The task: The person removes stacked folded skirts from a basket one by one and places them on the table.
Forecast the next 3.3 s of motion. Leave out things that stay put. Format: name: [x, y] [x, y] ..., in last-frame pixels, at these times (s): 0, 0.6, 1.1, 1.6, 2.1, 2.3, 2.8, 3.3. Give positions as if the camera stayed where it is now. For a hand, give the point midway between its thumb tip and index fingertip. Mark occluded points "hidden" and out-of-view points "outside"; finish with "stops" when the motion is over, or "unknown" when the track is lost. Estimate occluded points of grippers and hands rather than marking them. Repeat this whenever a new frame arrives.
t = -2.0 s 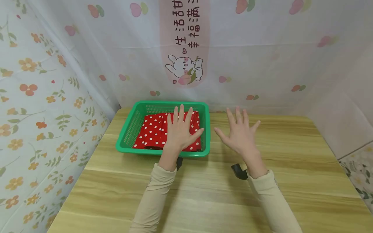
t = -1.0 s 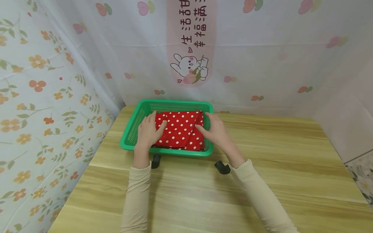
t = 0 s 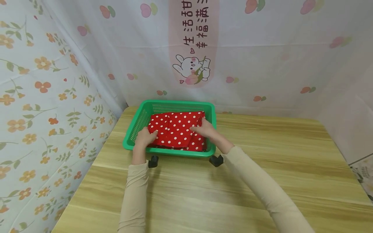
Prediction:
red polka-dot skirt: [177, 131] [176, 131] [176, 131] [175, 130] [175, 128] [177, 126] [185, 121] [201, 118]
left hand: [154, 132] [152, 134] [152, 133] [153, 131] [152, 126] [152, 124] [159, 117] [173, 114]
right hand: [196, 124] [197, 122] [196, 123] [195, 124] [196, 124] [197, 122] [208, 116] [227, 114]

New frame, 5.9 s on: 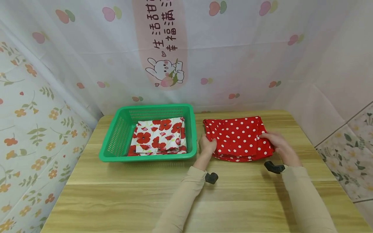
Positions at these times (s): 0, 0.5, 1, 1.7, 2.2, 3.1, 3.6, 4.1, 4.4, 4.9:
left hand: [215, 138] [212, 138] [218, 129] [205, 121] [184, 121] [150, 129] [139, 136] [134, 140] [133, 140] [134, 144]
right hand: [261, 135] [263, 141] [265, 129] [241, 118] [218, 118] [183, 126] [178, 125] [178, 128] [177, 129] [174, 130]

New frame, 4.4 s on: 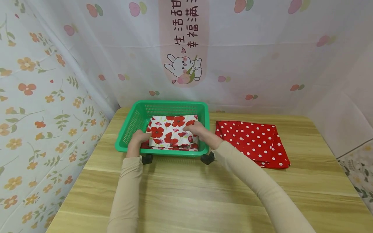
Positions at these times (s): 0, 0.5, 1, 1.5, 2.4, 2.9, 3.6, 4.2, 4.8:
white skirt with red flowers: [172, 133] [171, 133] [170, 133] [170, 132] [166, 126] [158, 121] [130, 126] [115, 164] [130, 193]
left hand: [147, 134] [147, 138] [150, 139] [153, 136] [147, 125] [136, 119] [102, 127] [85, 164] [102, 193]
right hand: [191, 126] [188, 127] [187, 130] [188, 134] [186, 121] [180, 112] [154, 119] [145, 161] [156, 196]

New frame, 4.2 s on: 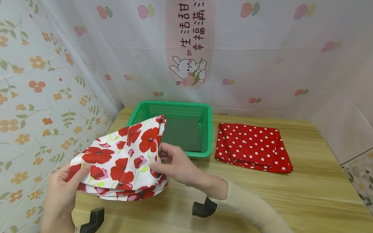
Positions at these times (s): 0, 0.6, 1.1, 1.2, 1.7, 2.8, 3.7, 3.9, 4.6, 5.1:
white skirt with red flowers: [121, 162] [134, 191] [147, 194] [149, 195] [153, 196] [155, 195] stops
left hand: [91, 161] [106, 191] [124, 193] [126, 194] [128, 197] unknown
right hand: [150, 160] [159, 195] [171, 199] [173, 199] [177, 205] [186, 207] [186, 147] [186, 136] [186, 113] [189, 113]

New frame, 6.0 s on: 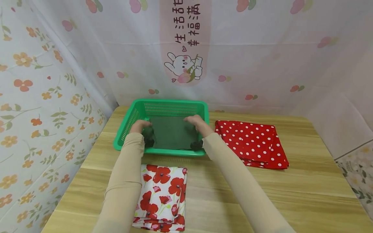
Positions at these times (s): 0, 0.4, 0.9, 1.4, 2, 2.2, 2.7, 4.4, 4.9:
dark green skirt: [170, 133] [170, 132] [169, 132] [168, 130] [167, 124] [167, 122] [180, 124] [260, 188] [261, 195]
left hand: [149, 124] [149, 126] [150, 130] [148, 125] [145, 114] [147, 112] [157, 116] [224, 178] [227, 185]
right hand: [190, 119] [191, 120] [191, 124] [190, 120] [189, 112] [191, 109] [206, 111] unknown

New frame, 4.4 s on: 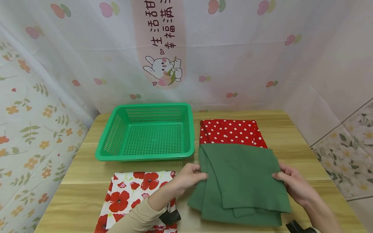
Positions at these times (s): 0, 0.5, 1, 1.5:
dark green skirt: [240, 184] [242, 191] [240, 196] [236, 199]
left hand: [210, 177] [213, 184] [212, 191] [210, 194]

